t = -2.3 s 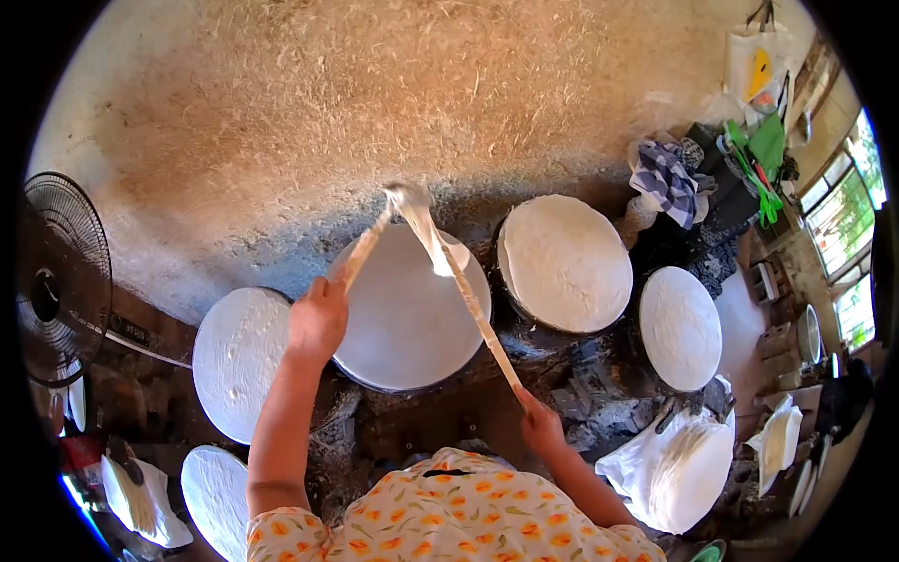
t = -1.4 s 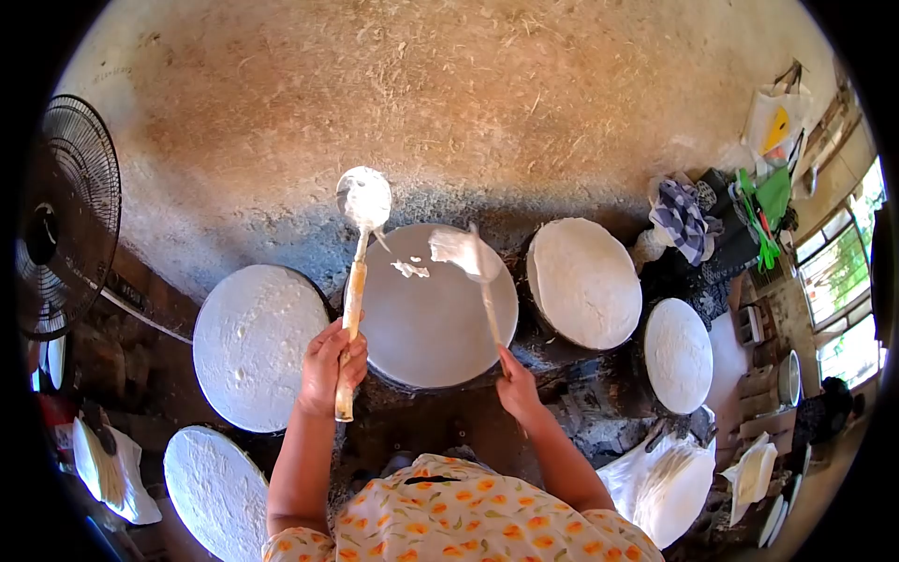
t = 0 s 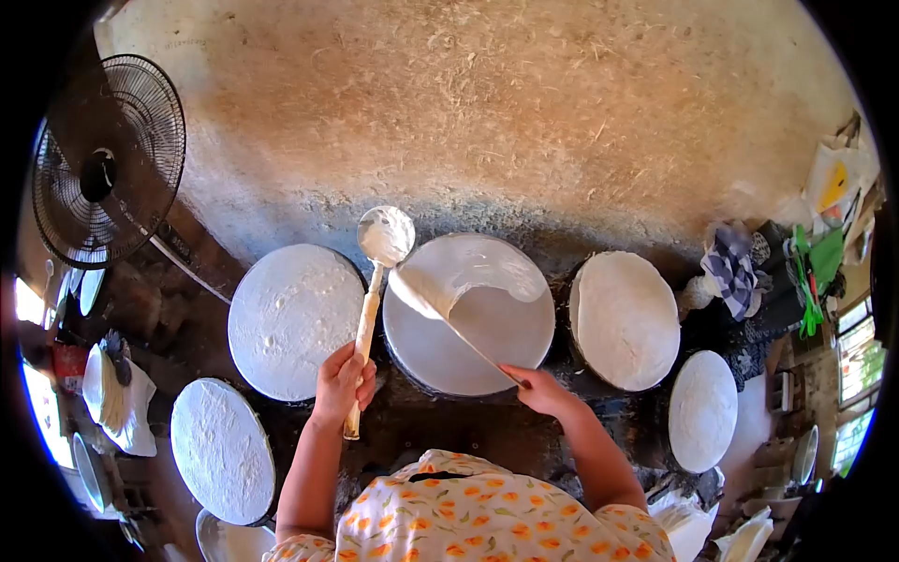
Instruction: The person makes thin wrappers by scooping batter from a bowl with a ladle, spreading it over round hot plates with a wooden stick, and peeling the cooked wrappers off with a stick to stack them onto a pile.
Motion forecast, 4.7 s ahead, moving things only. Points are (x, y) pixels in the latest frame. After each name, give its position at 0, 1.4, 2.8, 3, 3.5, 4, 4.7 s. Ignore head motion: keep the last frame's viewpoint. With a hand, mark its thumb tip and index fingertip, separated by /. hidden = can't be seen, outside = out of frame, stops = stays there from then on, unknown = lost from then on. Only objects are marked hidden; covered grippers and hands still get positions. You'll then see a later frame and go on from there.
metal ladle with wooden handle: (369, 309) (336, 378) (314, 437) (330, 432) (364, 406) (404, 381) (405, 384)
long flat wooden stick: (461, 336) (492, 358) (486, 417) (517, 400) (524, 386) (546, 343) (551, 330)
left hand: (360, 354)/(370, 362) (343, 440)/(356, 417) (308, 475)/(318, 482) (321, 472)/(330, 479) (350, 454)/(357, 461) (389, 431)/(395, 441) (391, 435)/(397, 446)
right hand: (524, 393)/(502, 366) (578, 382)/(553, 369) (510, 494)/(499, 470) (525, 479)/(521, 454) (543, 464)/(538, 443) (563, 407)/(559, 389) (556, 405)/(557, 374)

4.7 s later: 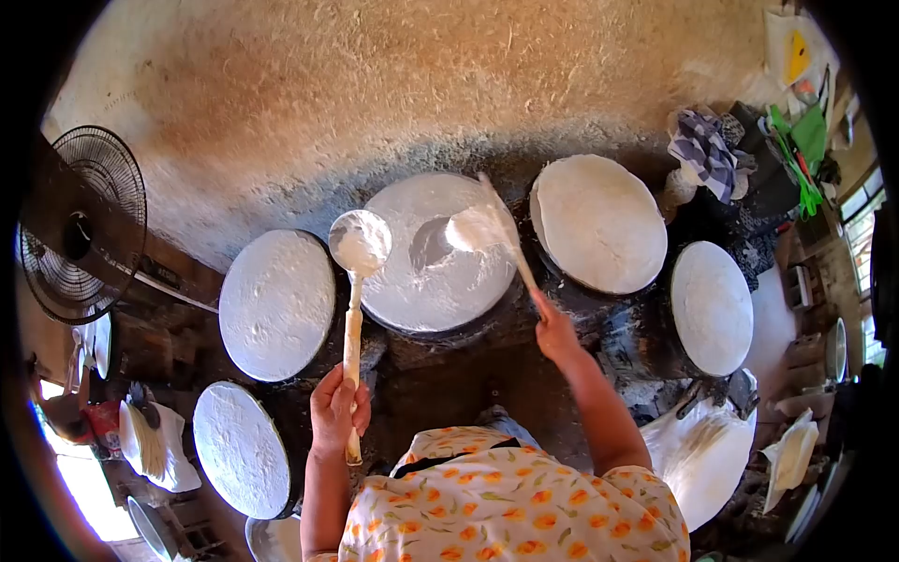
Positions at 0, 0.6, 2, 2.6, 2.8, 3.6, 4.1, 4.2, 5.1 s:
metal ladle with wooden handle: (354, 322) (357, 326) (344, 358) (235, 395) (196, 442) outside outside stops
long flat wooden stick: (513, 244) (437, 287) (434, 244) (427, 296) (510, 314) (267, 369) (299, 400) (298, 413) (218, 434)
left hand: (352, 377)/(359, 387) (356, 376)/(366, 380) (336, 408)/(349, 398) (246, 448)/(256, 426) (216, 489)/(217, 467) outside outside/(343, 561) (344, 556)/(345, 555) outside
right hand: (540, 323)/(531, 290) (484, 352)/(468, 322) (499, 346)/(483, 310) (500, 370)/(474, 345) (507, 318)/(493, 287) (347, 395)/(312, 383) (396, 442)/(358, 430) (394, 448)/(356, 439) (257, 433)/(244, 432)

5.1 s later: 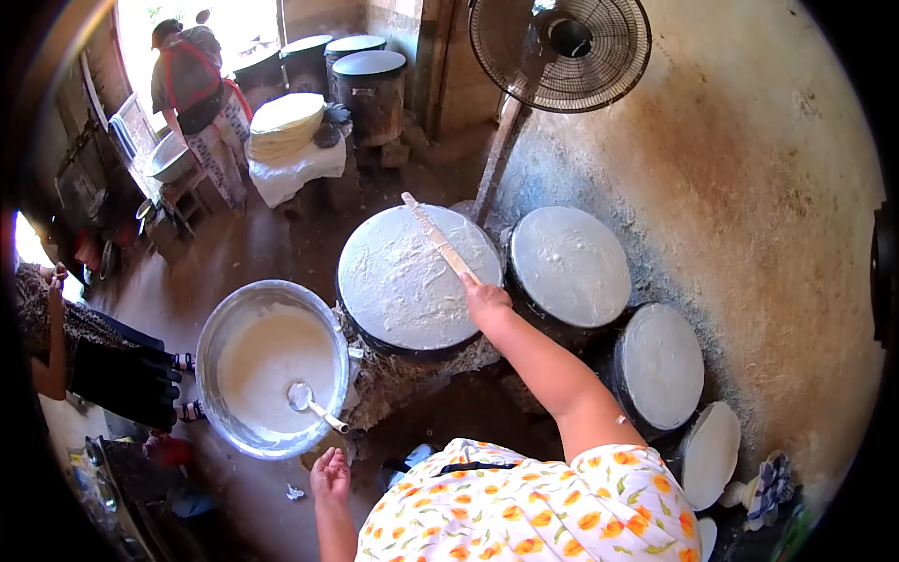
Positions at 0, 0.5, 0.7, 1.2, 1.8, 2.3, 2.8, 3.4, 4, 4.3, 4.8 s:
long flat wooden stick: (442, 246) (481, 326) (583, 359) (679, 506) (670, 550) (673, 542) outside outside outside (669, 549) (599, 388)
thin round cooked wrapper: (711, 454) (711, 454) (711, 454) (711, 454) (708, 459) (722, 460) (763, 518) outside outside stops
left hand: (326, 453)/(332, 449) (401, 397)/(414, 397) (466, 383)/(474, 388) (662, 433)/(663, 431) (700, 423)/(694, 422) (720, 430)/(715, 430) (771, 517)/(770, 519) outside outside (594, 492)/(600, 485) (347, 464)/(351, 464)
right hand: (476, 293)/(460, 276) (529, 411)/(517, 379) (576, 455)/(586, 423) (624, 557)/(651, 543) outside outside outside outside outside outside (595, 477)/(601, 453)

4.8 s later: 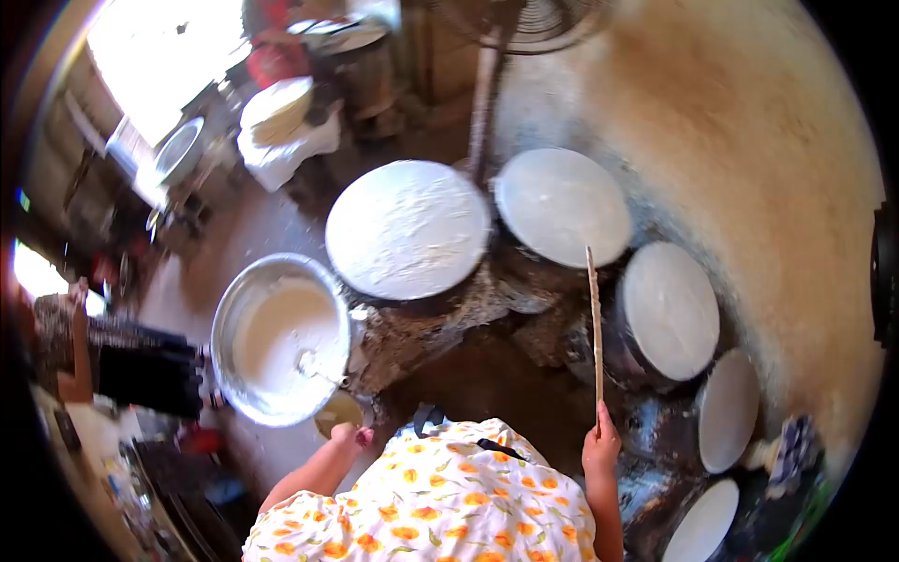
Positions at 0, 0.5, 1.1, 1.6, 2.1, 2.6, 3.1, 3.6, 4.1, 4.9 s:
metal ladle with wooden handle: (324, 374) (310, 371) (284, 329) (180, 314) (236, 376) (243, 361) (456, 247) (776, 396) (745, 432) (804, 383)
long flat wooden stick: (597, 332) (464, 273) (467, 284) (463, 280) (449, 283) (421, 294) (545, 305) (743, 424) (713, 473) (726, 463)
left hand: (355, 425)/(359, 425) (309, 370)/(313, 368) (286, 343)/(287, 345) (181, 360)/(191, 346) (235, 401)/(239, 401) (244, 393)/(250, 390) (413, 297)/(413, 306) (746, 420)/(744, 424) (726, 434)/(725, 434) (786, 386)/(789, 386)
right hand: (598, 430)/(602, 403) (513, 368)/(501, 341) (504, 385)/(496, 357) (514, 372)/(503, 348) (510, 370)/(496, 348) (490, 380)/(471, 355) (557, 425)/(560, 396) (687, 491)/(712, 474) (659, 512)/(680, 501) (680, 496)/(698, 487)

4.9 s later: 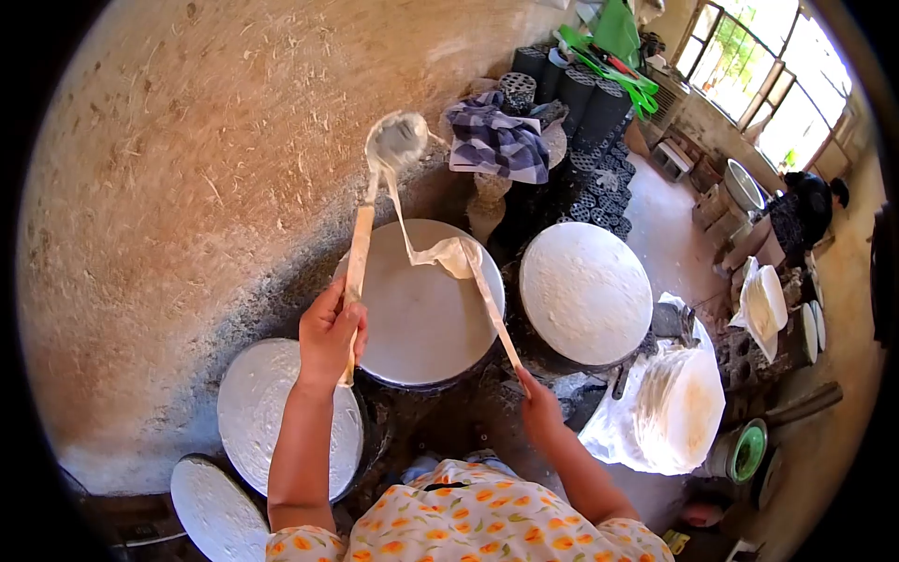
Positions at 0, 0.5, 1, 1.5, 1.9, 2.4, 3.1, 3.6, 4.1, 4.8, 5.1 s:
metal ladle with wooden handle: (362, 229) (350, 271) (328, 299) (297, 287) (308, 298) (312, 309) (290, 358) (313, 399) (318, 407) (299, 454) (312, 449)
long flat wooden stick: (493, 311) (487, 302) (409, 292) (423, 277) (420, 294) (419, 307) (414, 333) (454, 346) (459, 366) (402, 395) (476, 381)
left hand: (358, 304)/(363, 277) (328, 331)/(343, 319) (327, 359)/(338, 354) (285, 363)/(303, 340) (307, 362)/(318, 353) (314, 374)/(322, 358) (305, 422)/(314, 403) (338, 462)/(342, 445) (336, 484)/(343, 455) (309, 507)/(317, 491) (319, 500)/(329, 491)
right hand: (530, 399)/(521, 369) (514, 383)/(509, 350) (450, 352)/(434, 325) (472, 343)/(457, 316) (491, 354)/(470, 331) (500, 341)/(476, 326) (504, 339)/(477, 332) (547, 344)/(519, 338) (549, 397)/(527, 384) (469, 458)/(446, 438) (522, 458)/(509, 434)

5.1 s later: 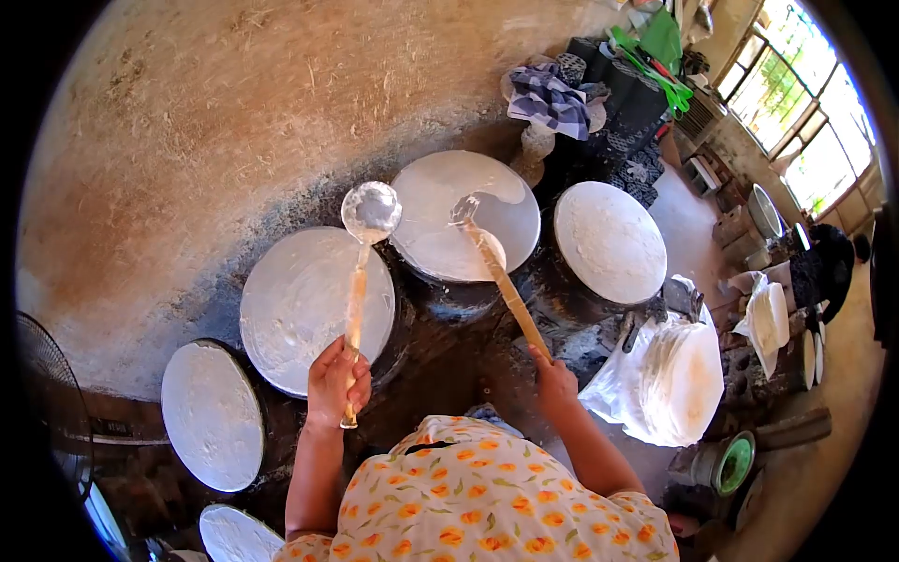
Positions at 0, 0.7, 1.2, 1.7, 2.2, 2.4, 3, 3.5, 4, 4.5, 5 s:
metal ladle with wooden handle: (358, 288) (418, 246) (426, 240) (433, 234) (423, 228) (423, 241) (421, 232) (440, 267) (412, 261) (313, 275) hidden
long flat wooden stick: (507, 288) (530, 241) (521, 200) (521, 233) (535, 240) (486, 248) (493, 254) (484, 272) (492, 247) (483, 297) (434, 278)
left hand: (347, 346)/(360, 341) (404, 304)/(415, 298) (418, 298)/(427, 290) (423, 292)/(433, 286) (414, 288)/(423, 283) (417, 295)/(426, 291) (419, 277)/(423, 282) (437, 303)/(439, 310) (395, 331)/(417, 316) (305, 358)/(328, 329) unknown
right hand: (539, 374)/(530, 345) (545, 313)/(548, 304) (545, 258)/(536, 239) (541, 283)/(532, 255) (551, 297)/(542, 268) (521, 309)/(510, 280) (556, 316)/(537, 292) (521, 344)/(505, 309) (533, 314)/(514, 287) (538, 335)/(520, 314) (514, 324)/(489, 304)

